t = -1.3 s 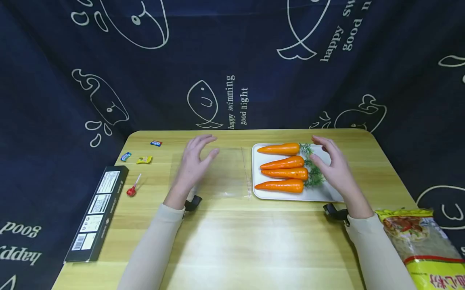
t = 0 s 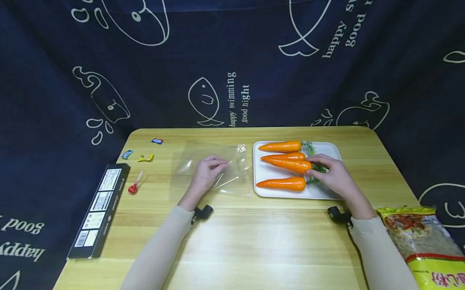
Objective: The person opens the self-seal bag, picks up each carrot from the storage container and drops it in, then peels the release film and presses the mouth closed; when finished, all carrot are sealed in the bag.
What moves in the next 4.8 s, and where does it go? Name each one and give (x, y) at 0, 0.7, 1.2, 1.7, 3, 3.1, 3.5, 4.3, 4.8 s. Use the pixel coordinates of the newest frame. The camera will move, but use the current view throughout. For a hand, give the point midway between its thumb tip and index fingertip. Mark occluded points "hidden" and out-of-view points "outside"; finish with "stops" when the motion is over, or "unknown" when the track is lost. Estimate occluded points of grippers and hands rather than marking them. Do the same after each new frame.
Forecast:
orange carrot with green top: (290, 164) (248, 167) (229, 180) (228, 186) stops
orange carrot with green top: (284, 184) (284, 184) (284, 184) (284, 184) (237, 170) (235, 170) (233, 173) (229, 174) (229, 174)
left hand: (232, 165) (234, 169) (237, 171) (236, 172) (237, 172) (237, 172) (238, 172) (240, 174) (247, 149)
right hand: (309, 166) (260, 165) (235, 176) (297, 171) (244, 168) (239, 169) (240, 166) (247, 190) (247, 191)

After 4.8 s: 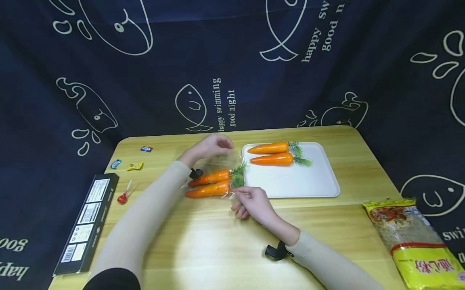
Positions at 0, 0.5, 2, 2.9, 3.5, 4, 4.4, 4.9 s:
orange carrot with green top: (211, 190) (211, 188) (246, 198) (245, 198) (235, 197) (234, 198) (243, 192) (245, 193)
orange carrot with green top: (213, 177) (214, 174) (234, 199) (239, 201) (232, 200) (230, 200) (233, 195) (232, 195)
clear self-seal plastic bag: (207, 177) (208, 176) (233, 182) (238, 187) (236, 187) (235, 187) (237, 182) (233, 180)
thin translucent release film strip: hidden hidden hidden hidden hidden (228, 147) (248, 135) (285, 132)
left hand: (236, 151) (233, 153) (214, 142) (231, 147) (233, 153) (231, 152) (219, 145) (212, 145)
right hand: (236, 193) (235, 191) (276, 143) (233, 144) (238, 150) (243, 148) (272, 129) (317, 127)

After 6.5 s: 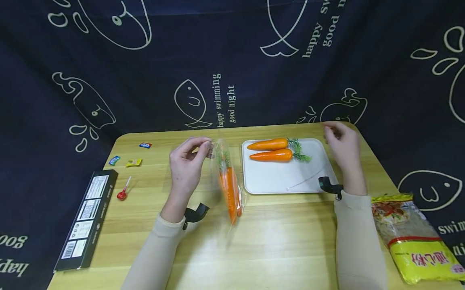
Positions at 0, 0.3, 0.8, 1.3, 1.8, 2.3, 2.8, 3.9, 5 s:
orange carrot with green top: (237, 193) (237, 191) (241, 187) (251, 189) (260, 187) (267, 191) (262, 185) (255, 180) (246, 221)
orange carrot with green top: (230, 192) (230, 193) (228, 190) (235, 187) (242, 185) (250, 190) (245, 185) (240, 183) (229, 222)
clear self-seal plastic bag: (229, 182) (230, 182) (225, 176) (229, 174) (235, 176) (242, 181) (238, 178) (235, 176) (227, 211)
left hand: (213, 142) (216, 144) (206, 140) (212, 138) (217, 145) (221, 153) (220, 150) (235, 153) (209, 174)
right hand: (316, 126) (250, 141) (250, 147) (263, 149) (276, 144) (283, 151) (279, 152) (261, 149) (256, 185)

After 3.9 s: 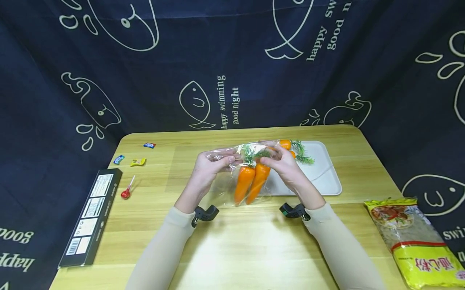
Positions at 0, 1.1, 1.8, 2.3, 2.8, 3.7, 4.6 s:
orange carrot with green top: (259, 181) (249, 221) (247, 244) stops
orange carrot with green top: (243, 183) (232, 222) (230, 246) stops
orange carrot with green top: (291, 155) (291, 155) (291, 155) (291, 155) (278, 153) (232, 160) (219, 173)
orange carrot with green top: (283, 145) (283, 145) (283, 145) (283, 145) (283, 145) (283, 145) (271, 144)
clear self-seal plastic bag: (238, 176) (230, 211) (231, 239) stops
clear self-seal plastic bag: (187, 165) (187, 165) (187, 165) (187, 165) (205, 166) stops
left hand: (238, 154) (212, 175) (213, 173) (236, 167) (232, 161) (221, 152) (222, 153)
right hand: (265, 150) (259, 186) (267, 185) (298, 153) (293, 157) (245, 158) (272, 142)

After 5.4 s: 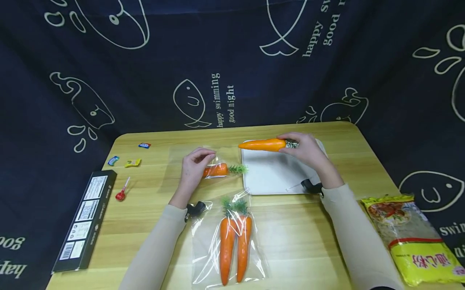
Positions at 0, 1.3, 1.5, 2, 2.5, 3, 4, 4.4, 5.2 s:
orange carrot with green top: (214, 171) (214, 171) (214, 171) (214, 171) (211, 179) (215, 172) (261, 178) (251, 173) (246, 183)
orange carrot with green top: (264, 145) (214, 165) (214, 165) (214, 165) (212, 166) (206, 161) (245, 174) (240, 174) (238, 176)
clear self-seal plastic bag: (202, 166) (201, 169) (201, 168) (203, 169) (207, 170) (213, 156) (247, 160) (239, 157) (238, 160)
left hand: (218, 154) (222, 156) (222, 157) (229, 143) (236, 149) (213, 122) (221, 134) (224, 136) (227, 137)
right hand: (281, 144) (236, 174) (231, 181) (232, 188) (232, 189) (247, 159) (287, 129) (245, 142) (232, 135)

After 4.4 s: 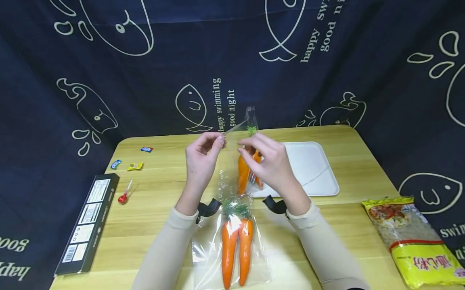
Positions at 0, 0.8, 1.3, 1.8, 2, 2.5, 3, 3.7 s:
orange carrot with green top: (256, 165) (252, 174) (253, 175) (252, 175) (253, 174) (253, 174) (253, 177) (249, 176)
left hand: (227, 138) (229, 138) (232, 140) (233, 144) stops
right hand: (247, 144) (234, 137) (231, 138) (238, 140) (243, 138) (233, 144) (240, 142) (239, 138)

